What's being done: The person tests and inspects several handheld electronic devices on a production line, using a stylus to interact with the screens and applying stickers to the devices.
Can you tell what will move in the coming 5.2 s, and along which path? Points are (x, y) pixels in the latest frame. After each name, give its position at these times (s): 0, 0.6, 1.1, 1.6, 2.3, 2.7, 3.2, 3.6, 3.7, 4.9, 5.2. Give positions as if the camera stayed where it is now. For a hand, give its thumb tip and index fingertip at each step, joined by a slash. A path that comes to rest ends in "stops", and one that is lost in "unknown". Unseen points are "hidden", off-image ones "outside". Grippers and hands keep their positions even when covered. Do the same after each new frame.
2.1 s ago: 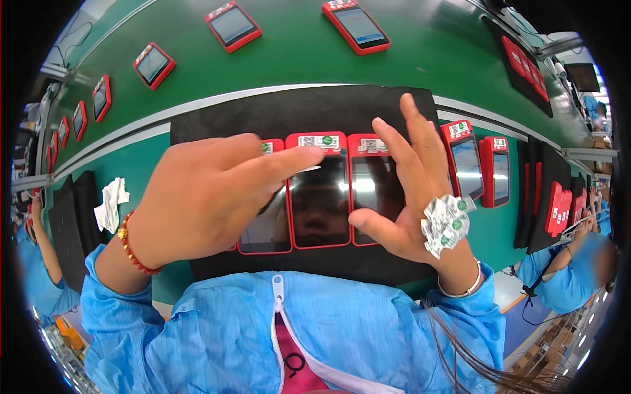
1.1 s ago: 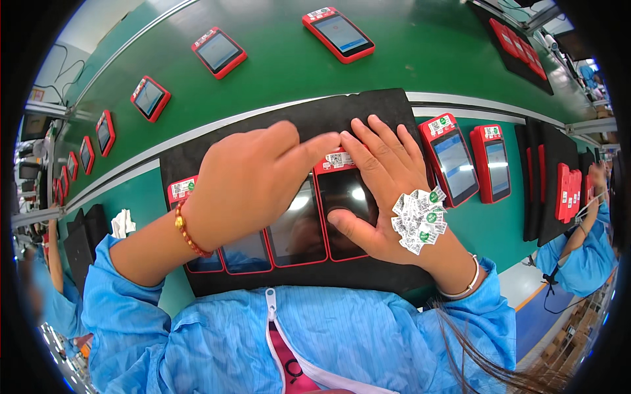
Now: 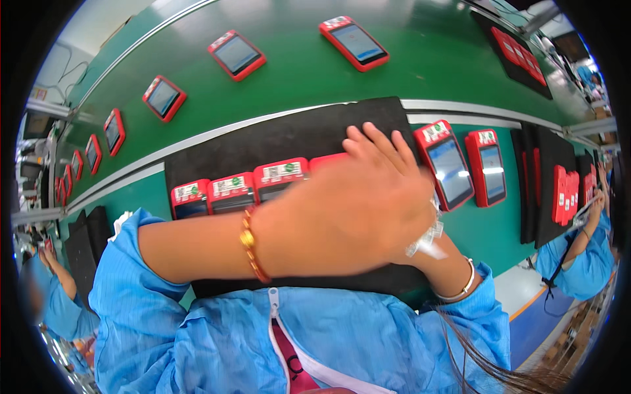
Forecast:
white stylus-like tweezers: hidden hidden hidden (250, 167) (263, 161) (255, 165) (248, 168) (244, 169) (233, 178) hidden hidden
left hand: (383, 214)/(409, 191) (230, 192)/(245, 174) (233, 188)/(247, 175) (261, 178)/(264, 164) (288, 149)/(291, 140) (217, 195)/(238, 169) (218, 198)/(231, 185) (230, 189)/(242, 164) (230, 186)/(237, 161) (174, 201)/(182, 188) (187, 206)/(197, 192)
right hand: (342, 213)/(350, 147) (291, 274)/(277, 185) (291, 269)/(275, 185) (287, 285)/(280, 181) (285, 270)/(273, 177) (335, 267)/(318, 196) (270, 270)/(246, 197) (264, 272)/(245, 201) (263, 270)/(241, 201) (236, 273)/(198, 207) (239, 274)/(199, 213)

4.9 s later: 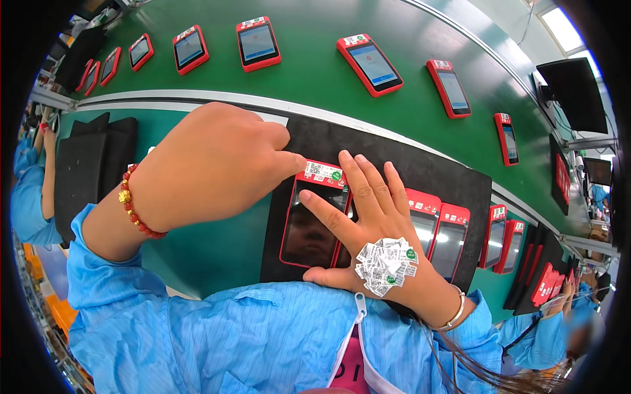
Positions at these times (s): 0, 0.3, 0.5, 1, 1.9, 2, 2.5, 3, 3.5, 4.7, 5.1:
white stylus-like tweezers: hidden hidden (307, 168) (328, 178) (232, 193) (292, 216) (320, 202) (262, 236) (351, 220) (211, 181) (216, 183)
red handheld device: (314, 217) (314, 217) (314, 217) (314, 217) (314, 217) (314, 217) (313, 224) (307, 216) (290, 251) (290, 251) (302, 220)
red handheld device: (380, 241) (380, 241) (380, 241) (380, 241) (380, 241) (380, 241) (380, 241) (380, 241) (354, 218) (323, 200) (323, 211)
red handheld device: (421, 219) (421, 219) (421, 219) (421, 219) (421, 219) (421, 219) (421, 219) (421, 219) (395, 238) (398, 238) (404, 258)
red handheld device: (449, 241) (449, 241) (449, 241) (449, 241) (449, 241) (449, 241) (434, 252) (453, 252) (447, 247) (447, 247) (453, 267)
black foam mat: (375, 217) (375, 217) (375, 217) (375, 217) (375, 217) (375, 217) (375, 217) (375, 217) (375, 217) (375, 217) (385, 233)
left hand: (274, 172)/(294, 162) (281, 183)/(303, 174) (301, 181)/(323, 162) (312, 172)/(327, 161) (267, 216)/(250, 161) (305, 243)/(319, 167) (287, 257)/(349, 161) (277, 281)/(277, 216) (319, 265)/(378, 169) (238, 185)/(235, 163) (242, 206)/(258, 181)
right hand: (312, 275)/(305, 193) (315, 277)/(305, 200) (316, 273)/(313, 197) (324, 265)/(326, 193) (456, 281)/(488, 257) (417, 293)/(467, 234) (417, 287)/(438, 222) (438, 291)/(465, 251) (370, 271)/(396, 183) (456, 290)/(471, 265) (445, 312)/(460, 263)

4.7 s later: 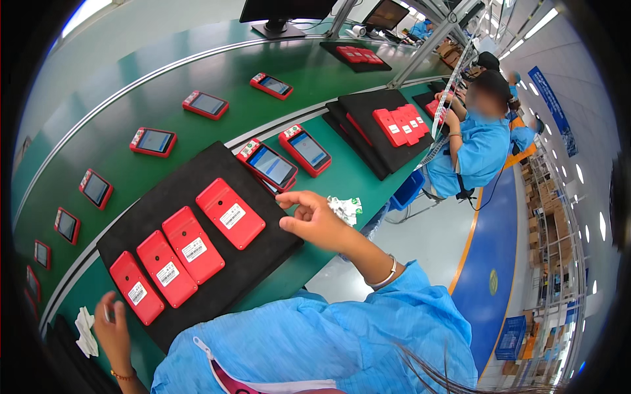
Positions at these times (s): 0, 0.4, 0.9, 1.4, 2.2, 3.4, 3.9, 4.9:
white stylus-like tweezers: (107, 313) (99, 307) (243, 135) (347, 116) (213, 101) (118, 276) (106, 275) (120, 289)
red handheld device: (136, 288) (127, 287) (300, 128) (372, 121) (375, 117) stops
red handheld device: (166, 269) (159, 275) (339, 127) (391, 120) (391, 114) stops
red handheld device: (193, 245) (191, 253) (375, 120) (402, 115) stops
red handheld device: (231, 214) (229, 222) (393, 112) (412, 112) stops
black foam mat: (197, 246) (197, 250) (350, 135) (385, 122) (381, 115) stops
red handheld device: (271, 86) (271, 86) (271, 86) (271, 86) (277, 83) (170, 265) stops
red handheld device: (205, 104) (205, 104) (205, 104) (205, 104) (218, 109) (148, 286) stops
red handheld device: (267, 164) (267, 164) (267, 164) (267, 164) (267, 164) (268, 164) (275, 165) (196, 245)
red handheld device: (271, 187) (271, 187) (271, 187) (271, 187) (271, 187) (284, 183) (292, 179) (244, 215)
left hand: (118, 303)/(109, 294) (116, 308)/(117, 291) (275, 155)/(257, 150) (365, 137)/(361, 135) (225, 129)/(204, 79) (142, 293)/(106, 238) (110, 264)/(109, 241) (128, 276)/(118, 255)
right hand: (280, 226)/(278, 199) (279, 249)/(259, 209) (433, 138)/(420, 129) (430, 134)/(434, 132) (271, 91)/(290, 74) (264, 174)/(272, 126) (277, 175)/(271, 128) (259, 262)/(229, 192)

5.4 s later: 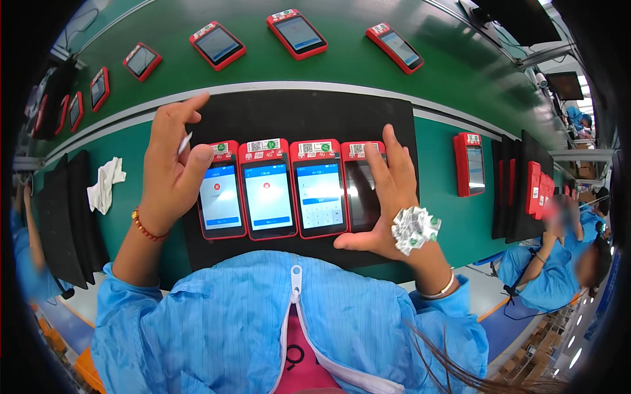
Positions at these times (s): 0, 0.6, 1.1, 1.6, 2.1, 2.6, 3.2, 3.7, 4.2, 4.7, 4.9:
white stylus-like tweezers: (184, 143) hidden hidden hidden hidden (335, 145) (328, 153) hidden hidden hidden (304, 140)
left hand: (207, 140)/(205, 100) (320, 155)/(332, 149) (312, 160)/(333, 152) (317, 160)/(338, 154) (304, 163)/(328, 151) (334, 159)/(340, 142) (320, 146)/(327, 140) (361, 223)/(400, 193) (284, 162)/(300, 154) (277, 169)/(302, 145) (294, 155)/(310, 133)
right hand: (333, 241)/(366, 142) (348, 191)/(360, 135) (348, 191)/(357, 137) unknown

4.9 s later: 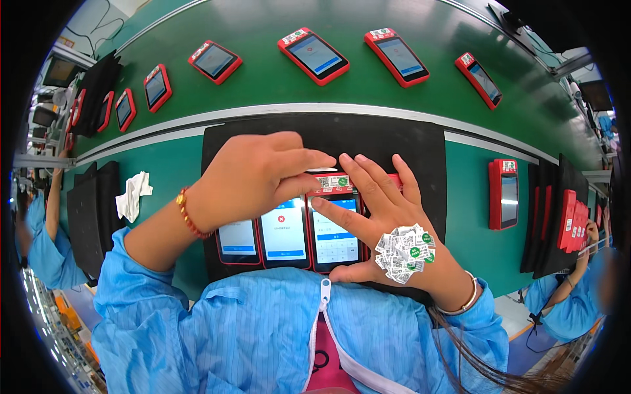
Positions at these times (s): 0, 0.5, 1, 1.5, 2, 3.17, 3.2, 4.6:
white stylus-like tweezers: (320, 169) (319, 177) (278, 185) (258, 180) (243, 176) (247, 173) (247, 173) hidden
left hand: (310, 185)/(326, 163) (302, 180)/(314, 171) (265, 198)/(291, 154) (226, 191)/(239, 183) (252, 189)/(258, 169) (252, 176)/(259, 169) (254, 175)/(260, 167) (235, 195)/(248, 182)
right hand: (333, 283)/(320, 201) (327, 283)/(314, 202) (329, 270)/(320, 202) (269, 268)/(257, 195) (269, 270)/(260, 195) (270, 270)/(262, 193) (272, 270)/(264, 193) (284, 277)/(266, 207)

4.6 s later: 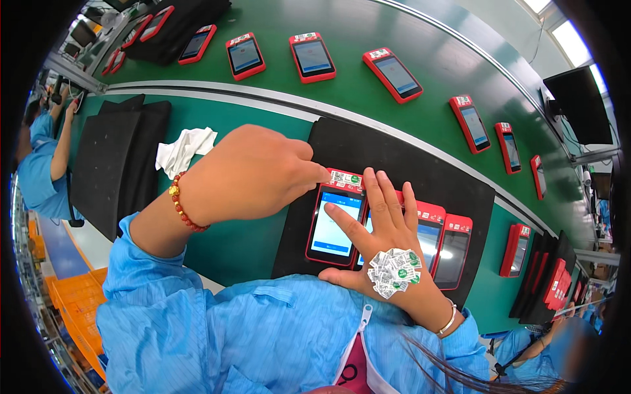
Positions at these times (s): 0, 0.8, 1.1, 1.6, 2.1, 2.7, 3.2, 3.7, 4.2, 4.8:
white stylus-like tweezers: hidden (321, 153) (322, 151) (332, 112) (351, 157) (249, 122) (252, 142) (260, 135) (255, 130) (257, 129)
red handheld device: (538, 176) (538, 176) (538, 176) (538, 176) (538, 176) (538, 176) (541, 177) (519, 151) (523, 197) (514, 248)
red handheld device: (508, 147) (508, 147) (508, 147) (508, 147) (508, 147) (508, 147) (508, 147) (517, 159) (522, 201) (513, 255)
left hand: (303, 185)/(319, 178) (314, 169)/(330, 145) (328, 167)/(332, 156) (354, 131)/(353, 124) (357, 163)/(360, 155) (263, 117)/(266, 105) (261, 134)/(269, 120) (268, 129)/(275, 115) (264, 125)/(271, 110) (264, 126)/(271, 108)
right hand: (322, 279)/(329, 207) (325, 264)/(323, 203) (314, 258)/(315, 200) (318, 260)/(321, 200) (316, 258)/(322, 199) (503, 154)/(514, 129) (534, 183)/(545, 180) (509, 155)/(522, 154) (508, 205)/(533, 195) (475, 253)/(496, 257)

